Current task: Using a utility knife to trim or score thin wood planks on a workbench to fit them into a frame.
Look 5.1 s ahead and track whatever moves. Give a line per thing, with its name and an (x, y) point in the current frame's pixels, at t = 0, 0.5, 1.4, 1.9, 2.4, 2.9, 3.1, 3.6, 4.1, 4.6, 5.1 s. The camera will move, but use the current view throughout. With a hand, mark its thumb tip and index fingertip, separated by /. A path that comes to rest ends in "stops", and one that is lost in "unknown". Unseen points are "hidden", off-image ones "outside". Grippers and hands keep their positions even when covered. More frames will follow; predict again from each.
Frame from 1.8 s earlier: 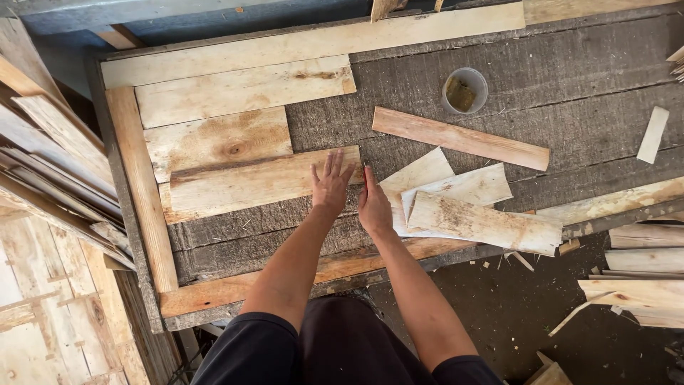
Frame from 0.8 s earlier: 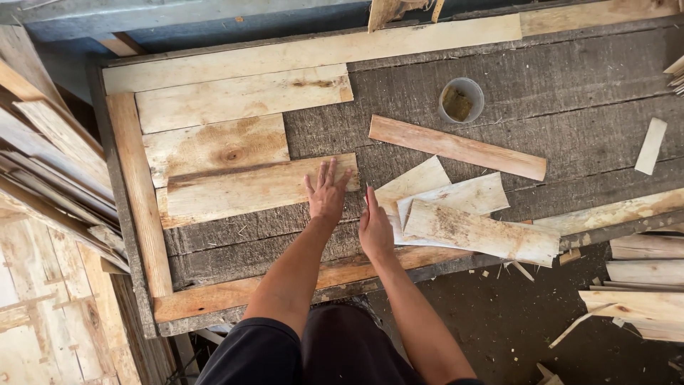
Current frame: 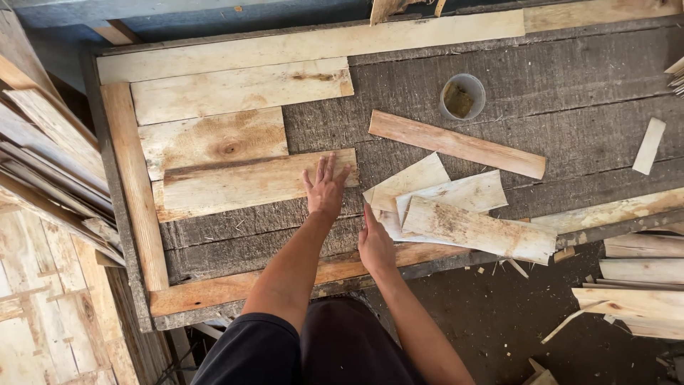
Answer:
red utility knife: (364, 216) (361, 181) (369, 212) (362, 180) (366, 210) (401, 187) (411, 201) stops
wide pale plank with dark edge: (260, 182) (260, 182) (260, 182) (260, 182) (260, 182) (263, 187) (267, 187) (267, 205) (253, 229) (246, 236) (243, 235)
left hand: (332, 189)/(350, 164) (330, 190)/(348, 164) (326, 191)/(349, 164) (331, 189)/(348, 164) (335, 187)/(348, 165) (333, 197)/(336, 161) (330, 203)/(332, 171) (325, 198)/(324, 188) (308, 213)/(307, 219) (305, 225)/(304, 230) (304, 231)/(304, 232)
right hand: (365, 228)/(370, 202) (361, 188)/(367, 166) (370, 221)/(372, 198) (362, 188)/(365, 165) (366, 218)/(369, 196) (399, 200)/(411, 184) (375, 183)/(377, 166) (376, 187)/(369, 167) (359, 198)/(348, 179) (349, 202)/(348, 200) (352, 231)/(352, 227)

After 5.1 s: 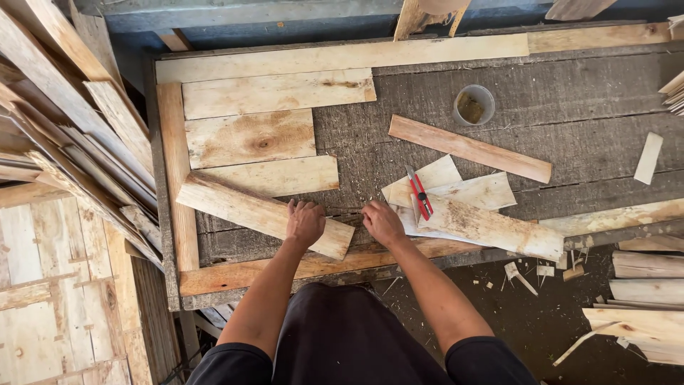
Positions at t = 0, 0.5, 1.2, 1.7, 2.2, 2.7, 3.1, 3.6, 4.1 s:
red utility knife: (419, 195) (406, 185) stops
wide pale plank with dark edge: (265, 216) (263, 215) (265, 218) (266, 218) (265, 216) (310, 197) (294, 194) (291, 211) (288, 213)
left hand: (320, 216)/(320, 218) (320, 220)/(321, 217) (320, 221)/(322, 218) (321, 222)/(322, 218) (324, 207)/(327, 209) (294, 146)/(293, 145) (251, 179)/(251, 180) (252, 228)/(234, 223) (264, 239)/(247, 214)
right hand: (366, 218)/(366, 215) (411, 200)/(412, 182) (354, 212)/(351, 191) (357, 229)/(351, 220) (372, 209)/(366, 198) (339, 212)/(343, 191) (296, 229)/(310, 185) (306, 232)/(296, 193) (306, 231)/(290, 196)

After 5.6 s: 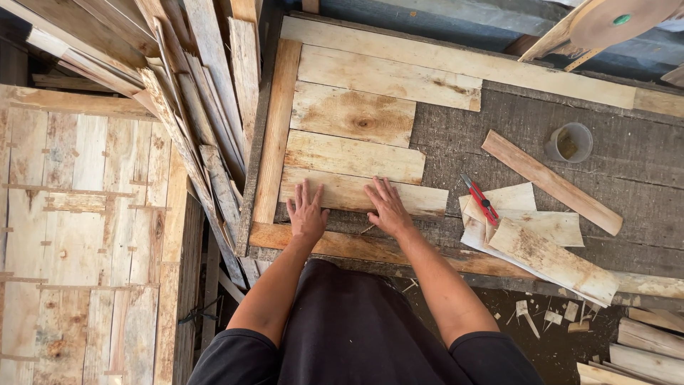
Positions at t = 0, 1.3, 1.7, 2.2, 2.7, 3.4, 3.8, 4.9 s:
left hand: (326, 212)/(320, 183) (338, 212)/(327, 186) (382, 214)/(387, 188) (389, 209)/(389, 185) (392, 210)/(388, 183) (384, 211)/(406, 196) (396, 208)/(405, 193) (367, 211)/(365, 191)
right hand: (369, 217)/(366, 186) (384, 222)/(386, 202) (391, 226)/(386, 205) (411, 224)/(405, 206) (446, 229)/(445, 211) (446, 232)/(440, 213) (443, 233)/(435, 220) (428, 228)/(433, 217)

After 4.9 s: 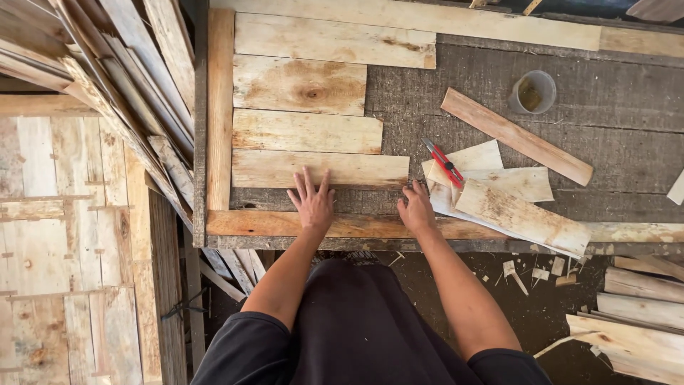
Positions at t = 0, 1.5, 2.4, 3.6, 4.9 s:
narrow reddish plank: (516, 136) (516, 136) (526, 143) (543, 154) (333, 201)
left hand: (332, 189)/(329, 169) (419, 199)/(419, 181) (466, 193)/(459, 183) (416, 198)/(413, 186) (308, 210)/(308, 187)
right hand: (399, 200)/(404, 188) (431, 203)/(429, 184) (530, 163)/(545, 136) (535, 175)/(564, 156) (342, 214)/(339, 185)

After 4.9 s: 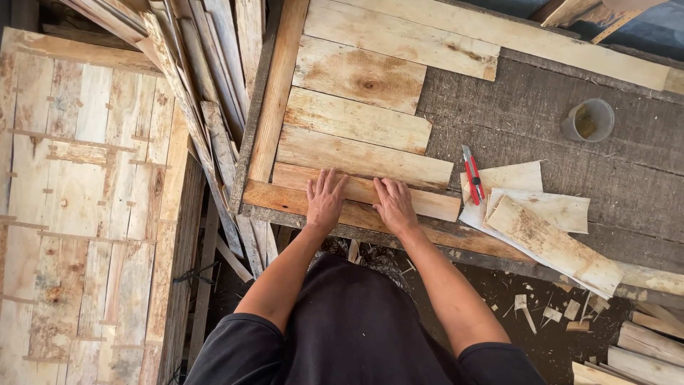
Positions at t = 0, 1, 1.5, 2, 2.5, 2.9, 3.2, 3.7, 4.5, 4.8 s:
right hand: (374, 206)/(377, 177) (373, 207)/(379, 183) (391, 205)/(402, 185) (390, 205)/(401, 185) (414, 210)/(441, 190) (414, 209)/(438, 190) (412, 209)/(434, 191) (380, 198)/(386, 173) stops

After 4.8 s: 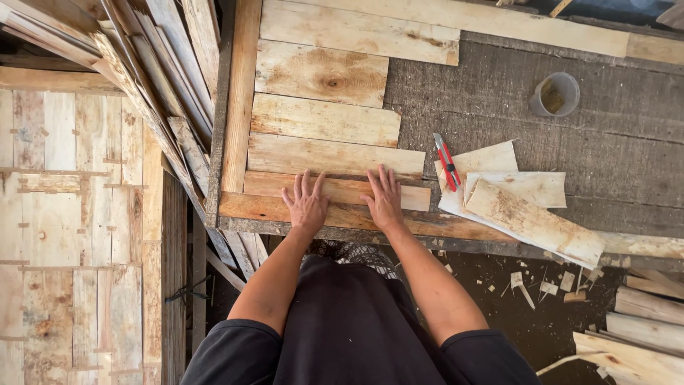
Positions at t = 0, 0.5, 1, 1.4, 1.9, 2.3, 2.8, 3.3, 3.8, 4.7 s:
narrow reddish plank: (337, 191) (339, 190) (341, 190) (338, 191) (336, 195) (349, 197) (389, 190) (511, 185) (617, 169) (632, 175)
pale plank with brown speckles: (534, 222) (534, 222) (534, 222) (534, 222) (534, 222) (534, 222) (534, 222) (534, 222) (534, 222) (571, 192)
left hand: (328, 196)/(323, 173) (327, 197)/(323, 171) (327, 195)/(323, 170) (326, 196)/(322, 172) (326, 201)/(321, 175) (346, 208)/(337, 178) (380, 205)/(386, 174) (497, 200)/(516, 170) (504, 208)/(500, 185) (497, 200)/(493, 183)
right hand: (361, 197)/(369, 170) (360, 196)/(366, 169) (360, 196)/(366, 169) (358, 197)/(364, 171) (429, 197)/(444, 183) (444, 202)/(441, 196) (486, 198)/(486, 187) (510, 207)/(519, 181) (593, 188)/(617, 176) (574, 192)/(568, 178)

